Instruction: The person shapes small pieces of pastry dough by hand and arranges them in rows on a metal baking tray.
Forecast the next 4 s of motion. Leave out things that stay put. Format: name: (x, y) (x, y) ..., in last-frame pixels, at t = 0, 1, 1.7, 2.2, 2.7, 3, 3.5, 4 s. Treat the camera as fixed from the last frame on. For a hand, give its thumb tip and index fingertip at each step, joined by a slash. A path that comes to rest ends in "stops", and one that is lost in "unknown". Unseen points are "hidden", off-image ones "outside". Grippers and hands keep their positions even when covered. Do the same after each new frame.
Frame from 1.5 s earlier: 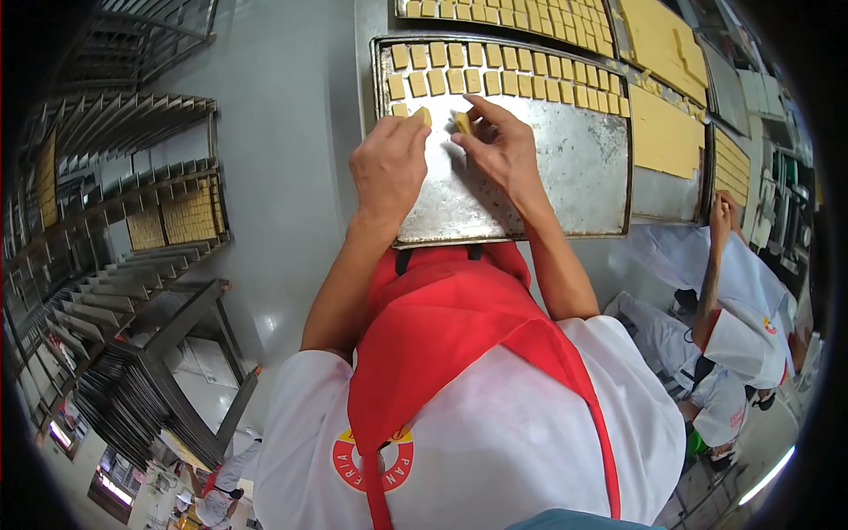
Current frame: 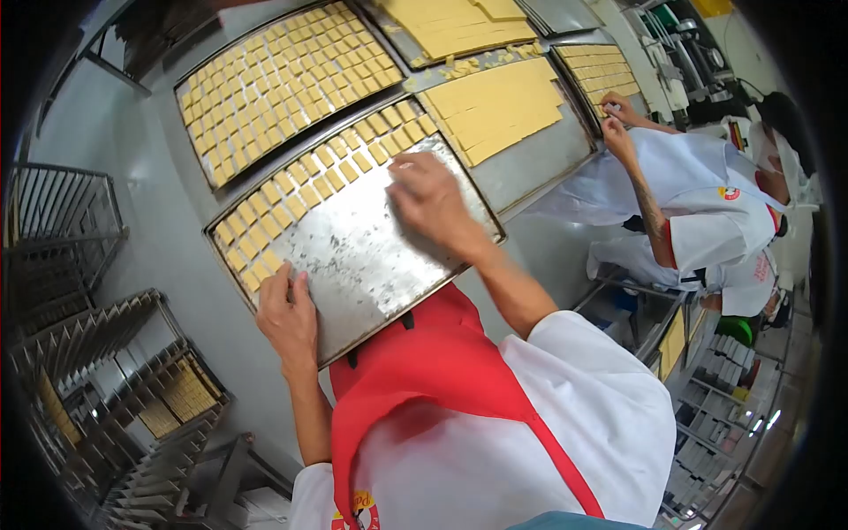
small stack of dough pieces: hidden (549, 93) (372, 253) (329, 256) (320, 299) stops
small dough rectangle: hidden hidden hidden hidden (296, 277) (286, 246) stops
small dough rectangle: hidden hidden hidden hidden (322, 256) (313, 232) (297, 240) (295, 240)
left hand: (299, 278)/(287, 266) (426, 200)/(416, 192) (343, 265)/(334, 252) (315, 274)/(305, 249) (308, 263)/(306, 261) (283, 263)/(277, 257) (284, 269)/(284, 262) (287, 270)/(280, 255)
right hand: (391, 189)/(392, 171) (546, 94)/(553, 92) (373, 264)/(355, 242) (325, 263)/(313, 245) (319, 271)/(304, 252) (306, 255)/(300, 232) (301, 253)/(290, 241) (301, 252)/(295, 240)

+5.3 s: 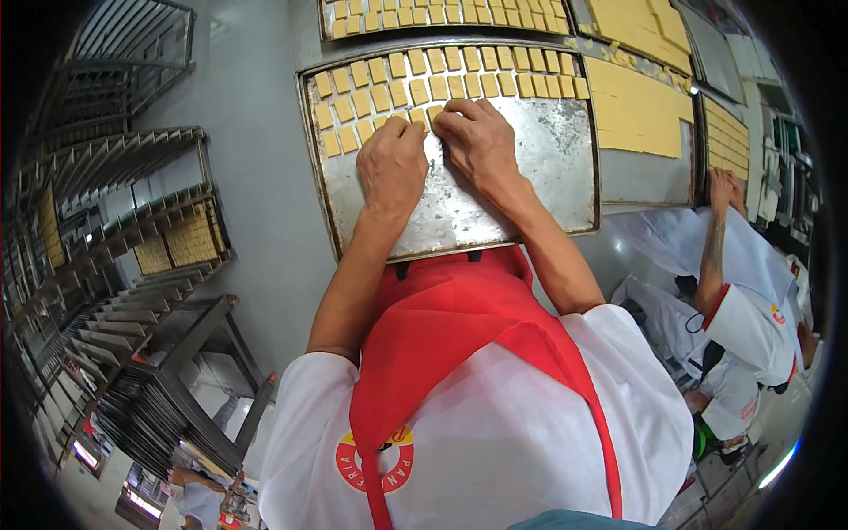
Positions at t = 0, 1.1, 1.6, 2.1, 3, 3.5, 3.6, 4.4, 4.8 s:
left hand: (419, 134)/(420, 131) (396, 180)/(391, 161) (389, 180)/(383, 160) (381, 188)/(377, 167) (590, 232)/(595, 216) (610, 211)/(617, 206) (609, 210)/(616, 205) (615, 206)/(619, 204) (616, 207)/(621, 203)
right hand: (442, 130)/(442, 123) (269, 511)/(206, 453) (233, 475)/(178, 414) (202, 469)/(140, 394) (709, 88)/(708, 91) (681, 118)/(680, 111) (679, 114)/(678, 109) (693, 99)/(693, 115) (678, 98)/(678, 100)

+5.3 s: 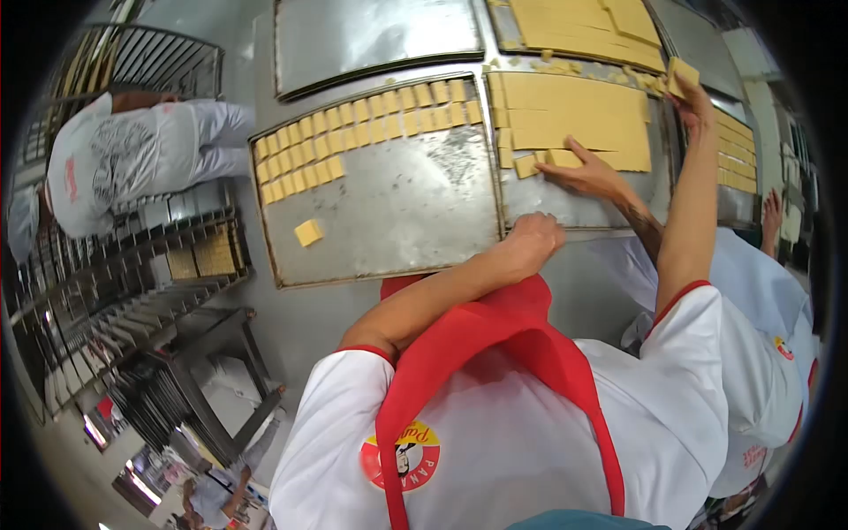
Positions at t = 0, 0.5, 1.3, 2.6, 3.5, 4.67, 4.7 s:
thick stack of dough pieces: (682, 77) (348, 192) (323, 211) (309, 248) stops
small dough rectangle: hidden hidden hidden (370, 173) (354, 163) stops
left hand: (543, 248)/(547, 243) (341, 210)/(322, 187) (366, 212)/(363, 180) (349, 186)/(346, 183) (338, 170)/(334, 169) (342, 186)/(341, 186) (342, 185)/(341, 185)
right hand: (677, 71)/(673, 64) (394, 202)/(385, 165) (372, 200)/(372, 183) (382, 181)/(375, 160) (365, 172)/(362, 162) stops

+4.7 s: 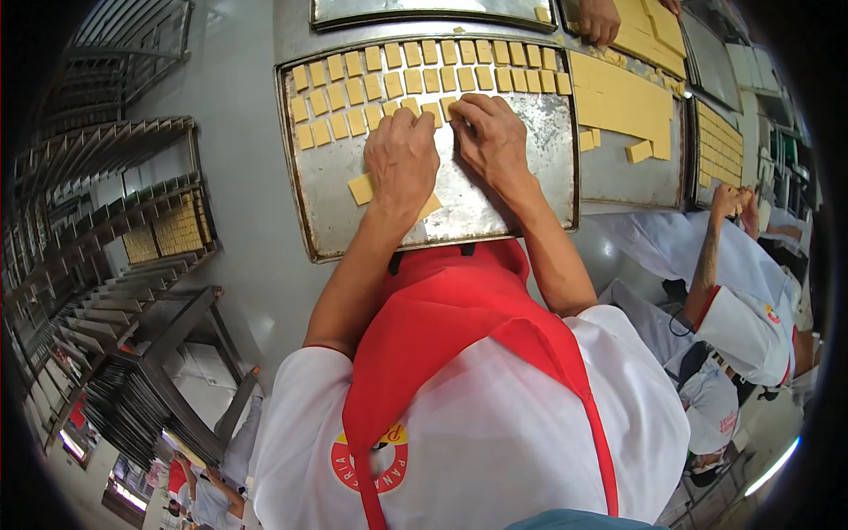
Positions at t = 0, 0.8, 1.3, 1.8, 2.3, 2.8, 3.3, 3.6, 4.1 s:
small dough rectangle: (432, 114) (449, 106) stops
small dough rectangle: hidden (425, 136) (467, 145) (454, 135) (465, 143) (475, 146) (466, 165) (477, 141) (475, 144)
small dough rectangle: hidden hidden (486, 133) (494, 131) (499, 126) (514, 129) (497, 143) (506, 146) (509, 141)
left hand: (427, 131)/(426, 131) (447, 133)/(436, 108) (474, 122)/(474, 116) (490, 131)/(479, 129) (491, 148)/(483, 128) (474, 163)/(477, 146) (493, 162)/(492, 148) (472, 144)/(470, 138) (466, 167)/(476, 157)
right hand: (458, 120)/(457, 111) (471, 127)/(473, 111) (491, 139)/(485, 120) (494, 142)/(493, 116) (507, 129)/(497, 109) (523, 129)/(515, 115) (507, 144)/(495, 133) (509, 148)/(503, 135) (508, 147)/(511, 133)

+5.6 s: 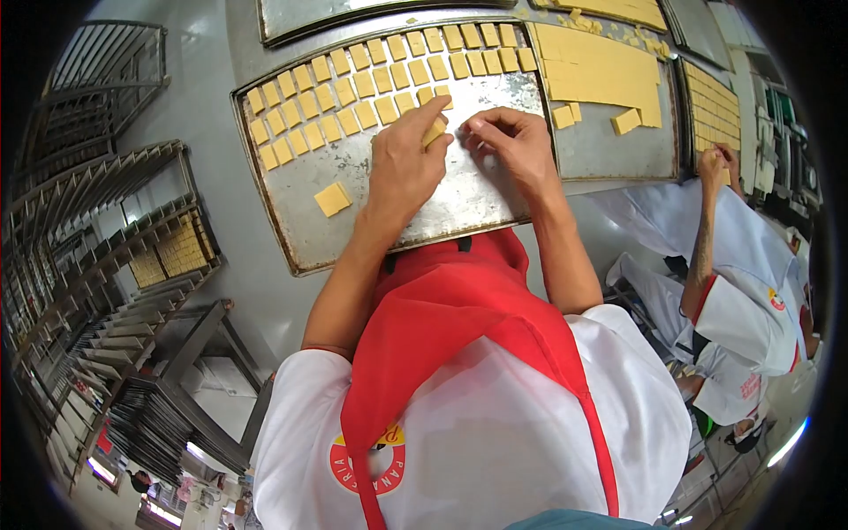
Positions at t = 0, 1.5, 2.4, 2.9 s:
thick stack of dough pieces: (372, 213) (372, 213) (402, 201) (469, 167)
left hand: (448, 138)/(445, 100) (468, 112)/(466, 108) (393, 229)/(381, 199) (459, 206)/(445, 178)
right hand: (470, 125)/(470, 122) (488, 105)/(488, 95) (408, 220)/(393, 199) (471, 171)/(459, 154)

